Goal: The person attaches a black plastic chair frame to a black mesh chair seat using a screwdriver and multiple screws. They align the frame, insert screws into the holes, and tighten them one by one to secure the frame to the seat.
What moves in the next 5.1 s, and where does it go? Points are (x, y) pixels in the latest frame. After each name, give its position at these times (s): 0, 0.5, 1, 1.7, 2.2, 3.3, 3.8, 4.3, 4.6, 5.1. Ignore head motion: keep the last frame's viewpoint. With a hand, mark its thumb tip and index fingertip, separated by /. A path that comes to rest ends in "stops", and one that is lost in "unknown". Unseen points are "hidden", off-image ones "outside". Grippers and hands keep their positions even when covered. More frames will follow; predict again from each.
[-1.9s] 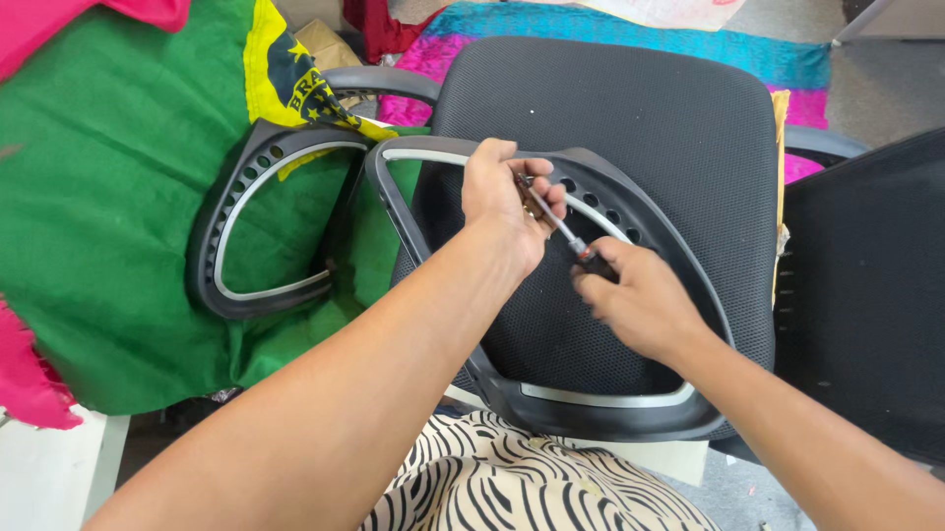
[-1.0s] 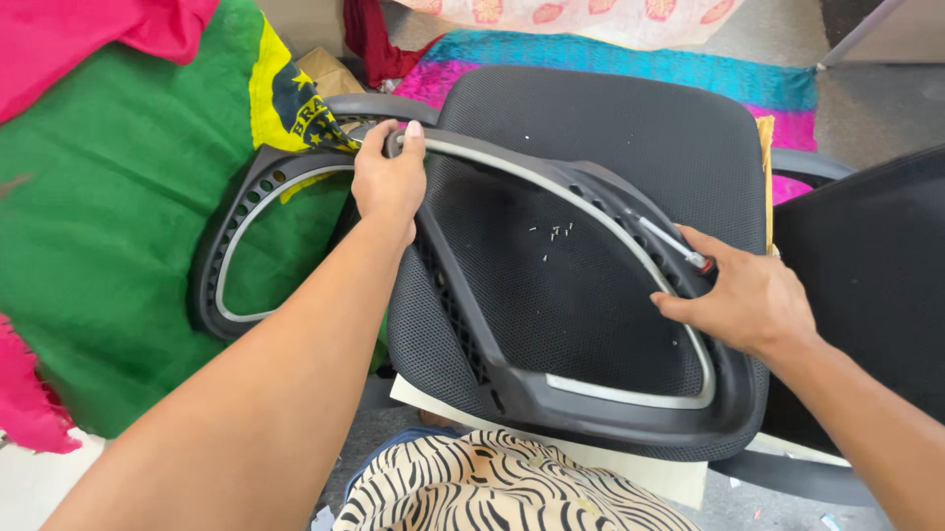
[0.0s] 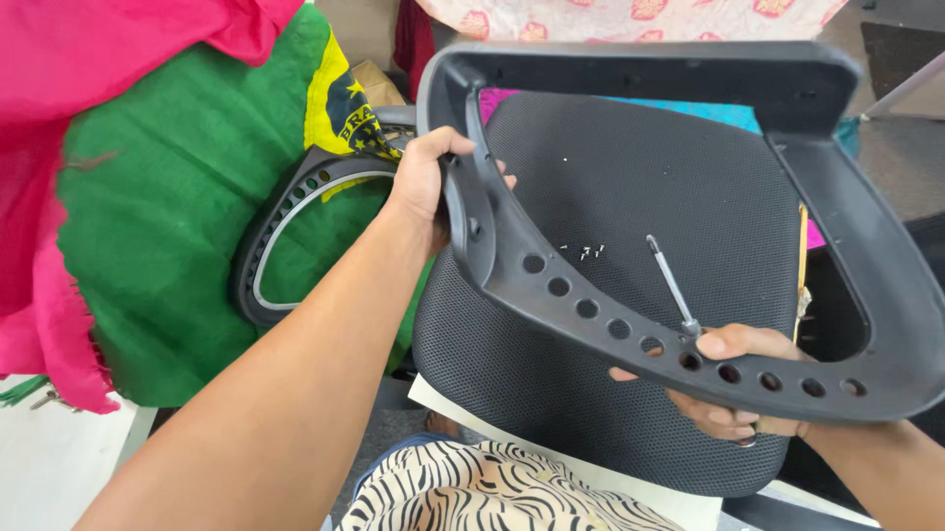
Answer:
black plastic armrest frame: (539, 288) (498, 305) (502, 330) (528, 347) (540, 342) (527, 331) (535, 338) (542, 333) (513, 316) (519, 321)
red and black screwdriver: (691, 324) (745, 363) (688, 234) (615, 230) (655, 288) stops
left hand: (464, 142)/(496, 160) (406, 203)/(434, 209) (437, 217)/(453, 225) (467, 243)/(472, 256) (490, 248)/(490, 252) (513, 299)/(525, 311) (525, 324)/(512, 319) (524, 288)/(500, 288) (625, 370)/(606, 355) (639, 368)/(639, 359)
right hand: (706, 332)/(629, 371) (765, 267)/(721, 302) (677, 262)/(692, 263) (577, 283)/(575, 263) (565, 293)/(570, 292) (563, 331)/(564, 338) (603, 349)/(608, 360) (632, 340)/(639, 344) (650, 342)/(659, 345) (656, 336)/(660, 339)

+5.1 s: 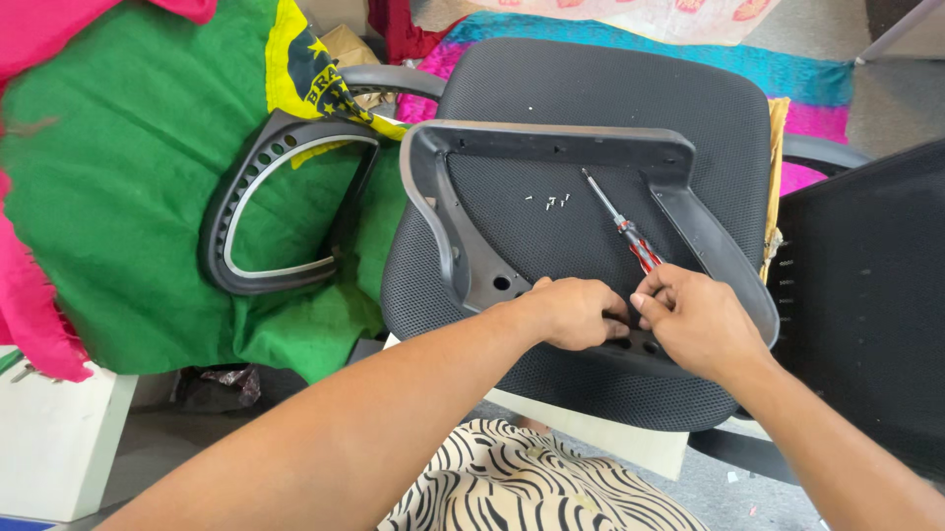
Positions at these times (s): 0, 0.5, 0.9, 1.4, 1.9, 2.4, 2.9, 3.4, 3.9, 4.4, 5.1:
black plastic armrest frame: (499, 292) (475, 278) (475, 282) (504, 305) (506, 315) (547, 345) (556, 374) (537, 388) (541, 385) (549, 383) (561, 387)
left hand: (621, 335)/(623, 326) (597, 334)/(593, 327) (627, 342)/(639, 334) (481, 140)/(486, 130) (422, 194)/(420, 174) (437, 192)/(438, 193) (445, 240)/(451, 225) (446, 251)/(454, 237) (446, 255)/(456, 237) (447, 252)/(452, 239) (450, 230)/(456, 237)
right hand: (637, 301)/(642, 305) (703, 267)/(697, 266) (701, 290)/(697, 285) (684, 300)/(693, 292) (691, 295)/(693, 283) (634, 310)/(636, 301) (468, 217)/(467, 221) (444, 222)/(448, 226) (446, 228)/(452, 235) (451, 231)/(461, 238) (627, 260)/(654, 238)

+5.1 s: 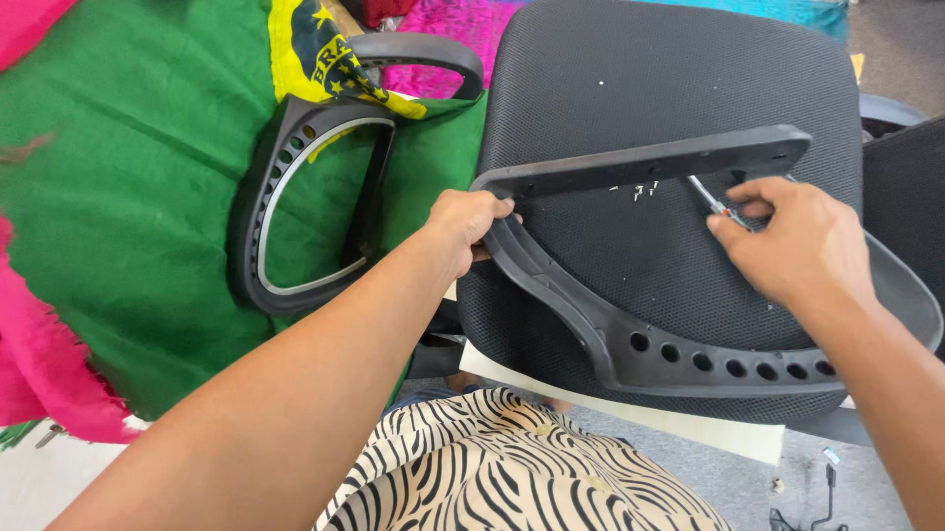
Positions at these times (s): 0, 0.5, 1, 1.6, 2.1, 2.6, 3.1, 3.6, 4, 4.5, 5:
red and black screwdriver: (729, 217) (813, 217) (716, 123) (518, 115) (515, 115) (491, 102) (450, 85) (444, 82) (461, 121) (478, 96) (489, 94)
left hand: (509, 203)/(512, 210) (514, 215)/(508, 213) (510, 215)/(501, 211) (505, 218)/(498, 213) (503, 216)/(496, 212) (505, 216)/(496, 211) (504, 215)/(490, 207) (503, 216)/(499, 212) (500, 201)/(496, 215) stops
right hand: (711, 223)/(734, 199) (826, 241)/(855, 217) (732, 104)/(746, 45) (539, 119)/(532, 58) (535, 123)/(527, 67) (500, 129)/(476, 66) (456, 127)/(458, 99) (456, 119)/(463, 92) (469, 148)/(479, 117) (471, 137)/(472, 92) (465, 129)/(491, 83)

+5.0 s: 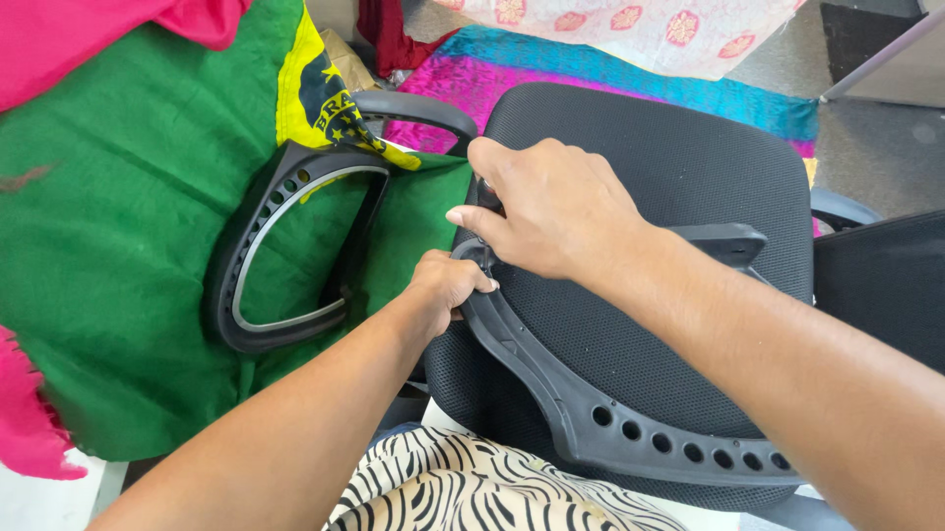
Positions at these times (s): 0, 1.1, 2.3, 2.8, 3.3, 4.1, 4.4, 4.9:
red and black screwdriver: (487, 204) (492, 197) (497, 214) (498, 210) (487, 200) (505, 206) (521, 211) (511, 216)
right hand: (463, 216)/(492, 177) (477, 213)/(494, 181) (494, 236)/(491, 180) (477, 224)/(497, 183) (470, 212)/(492, 170) (492, 226)/(508, 177) (516, 236)/(520, 181) (501, 236)/(512, 191)

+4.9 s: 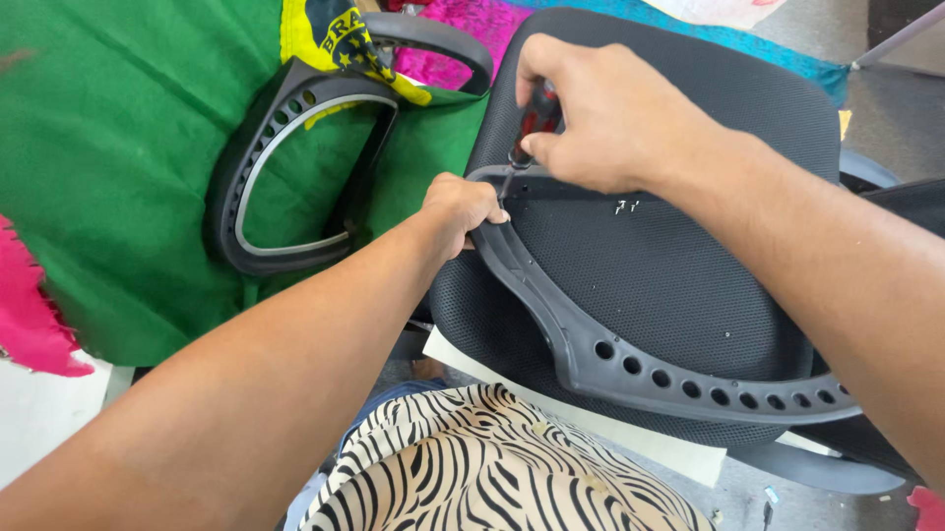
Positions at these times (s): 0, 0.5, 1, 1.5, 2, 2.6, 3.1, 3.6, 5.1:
black plastic armrest frame: (605, 366) (614, 365) (614, 368) (614, 370) (618, 375) (615, 373) (614, 368) (618, 369) (581, 308)
red and black screwdriver: (532, 130) (532, 124) (530, 129) (522, 128) (526, 134) (541, 133) (535, 129) (525, 125) (633, 283)
left hand: (501, 213)/(496, 209) (509, 213)/(501, 207) (509, 214)/(502, 207) (509, 216)/(496, 203) (510, 218)/(493, 202) (507, 217)/(482, 198) (506, 217)/(493, 204) (506, 219)/(507, 210) (513, 185)/(509, 190)
right hand: (519, 151)/(533, 102) (521, 141)/(535, 104) (511, 151)/(519, 108) (515, 134)/(541, 106) (517, 140)/(520, 108) (538, 136)/(591, 107) (534, 147)/(579, 107) (519, 153)/(549, 110) (653, 199)/(649, 179)

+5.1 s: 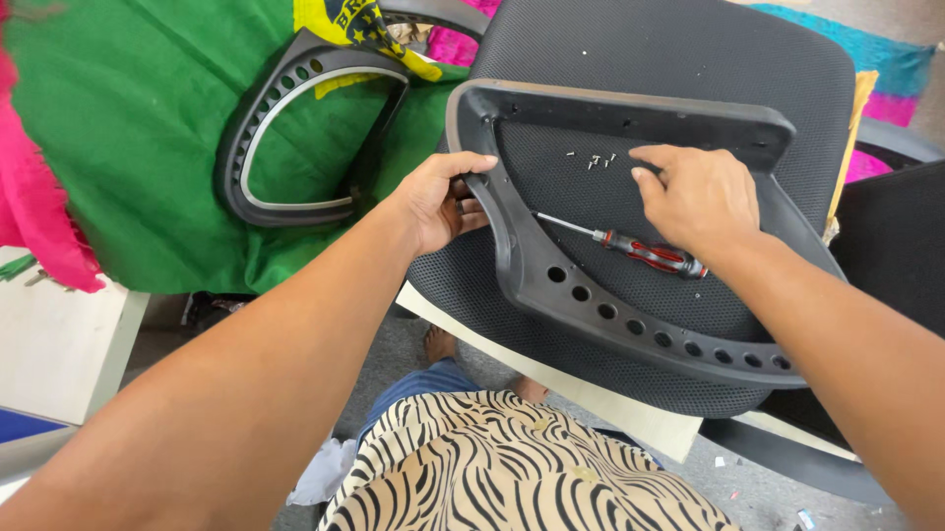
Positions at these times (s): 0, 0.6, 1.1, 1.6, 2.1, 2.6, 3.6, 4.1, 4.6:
black plastic armrest frame: (558, 289) (566, 304) (562, 315) (562, 316) (566, 320) (565, 321) (566, 320) (560, 314) (559, 315)
red and black screwdriver: (626, 245) (626, 245) (626, 245) (626, 245) (626, 245) (626, 245) (626, 245) (569, 240) (629, 216)
small silver screw: hidden (596, 167) (506, 201) (509, 197) (515, 203) (513, 201) (506, 205) stops
left hand: (488, 159)/(489, 167) (492, 182)/(494, 189) (498, 196)/(496, 193) (500, 194)/(502, 194) (503, 197)/(502, 194) (504, 198)/(502, 196) (499, 198)/(505, 205) (492, 191)/(498, 196) (487, 191)/(495, 197)
right hand: (639, 178)/(637, 158) (597, 184)/(600, 178) (518, 209)/(527, 209) (519, 204)/(527, 210) (527, 209)/(533, 213) (528, 208)/(531, 216) (521, 211)/(528, 216) (617, 281)/(644, 252) (682, 260)/(697, 237)

